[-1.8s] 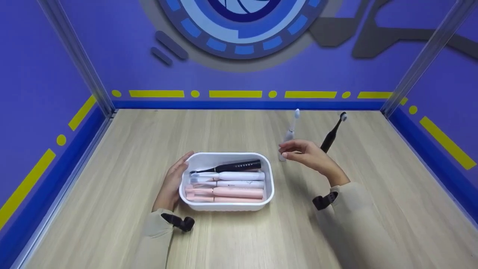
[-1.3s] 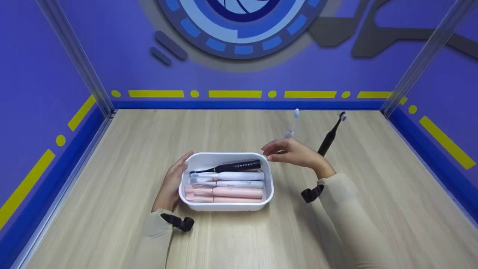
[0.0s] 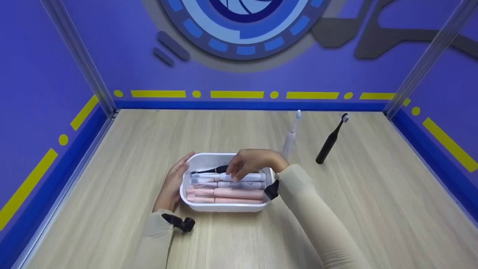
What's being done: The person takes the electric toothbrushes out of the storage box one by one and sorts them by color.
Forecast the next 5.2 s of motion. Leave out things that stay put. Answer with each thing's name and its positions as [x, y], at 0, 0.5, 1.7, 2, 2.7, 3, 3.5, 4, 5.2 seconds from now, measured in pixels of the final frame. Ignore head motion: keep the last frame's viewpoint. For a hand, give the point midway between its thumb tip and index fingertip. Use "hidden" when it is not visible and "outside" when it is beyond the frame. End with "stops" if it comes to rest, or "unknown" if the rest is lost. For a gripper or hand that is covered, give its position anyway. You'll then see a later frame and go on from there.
pink electric toothbrush: [228, 193] [228, 193] [228, 192] [228, 193] [228, 193] [228, 193] [227, 188] [228, 181] [259, 158]
right hand: [235, 181] [232, 190] [234, 194] [234, 195] [235, 199] [234, 198] [232, 192] [232, 185] [260, 165]

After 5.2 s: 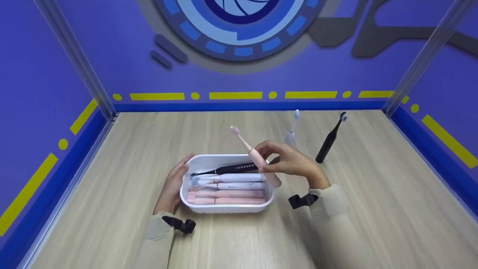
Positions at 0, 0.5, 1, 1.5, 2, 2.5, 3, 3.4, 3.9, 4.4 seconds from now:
pink electric toothbrush: [258, 158] [281, 151] [306, 147] [328, 147] [349, 146] [366, 147] [376, 151] stops
right hand: [259, 165] [282, 157] [308, 153] [329, 153] [348, 151] [366, 151] [377, 153] [376, 155] stops

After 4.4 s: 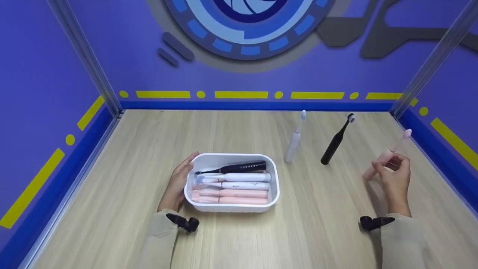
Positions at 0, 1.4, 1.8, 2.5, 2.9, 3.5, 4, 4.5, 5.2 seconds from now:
right hand: [383, 160] [401, 154] [394, 149] [351, 141] [313, 142] [266, 150] [244, 165] [234, 173] [230, 179]

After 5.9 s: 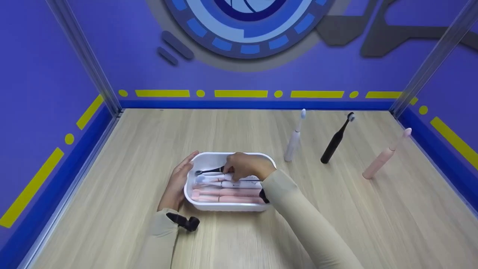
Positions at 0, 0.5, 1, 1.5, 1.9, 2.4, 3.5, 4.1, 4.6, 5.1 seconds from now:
white electric toothbrush: [235, 177] [235, 177] [235, 178] [234, 176] [235, 174] [238, 172] [246, 158] [251, 150] [259, 145] [270, 141]
right hand: [235, 182] [233, 182] [233, 182] [232, 181] [234, 178] [235, 175] [243, 159] [250, 151] [259, 147] [272, 142]

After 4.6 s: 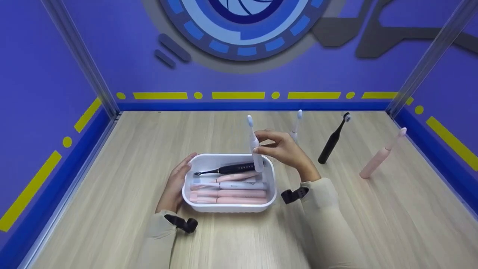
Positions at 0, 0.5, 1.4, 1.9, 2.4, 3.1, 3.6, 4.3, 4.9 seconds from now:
white electric toothbrush: [255, 146] [267, 142] [284, 140] [291, 142] [297, 144] stops
right hand: [256, 148] [268, 142] [287, 141] [294, 143] [300, 145] [304, 145] stops

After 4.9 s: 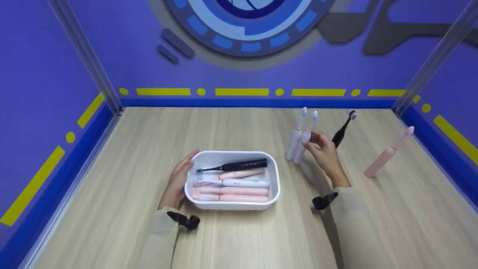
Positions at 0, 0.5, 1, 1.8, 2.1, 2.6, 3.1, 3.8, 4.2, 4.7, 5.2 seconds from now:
right hand: [307, 140] [307, 140] [310, 139] [316, 137] [316, 139] [307, 142] [292, 145] [270, 152] [261, 159] [254, 163] [252, 167]

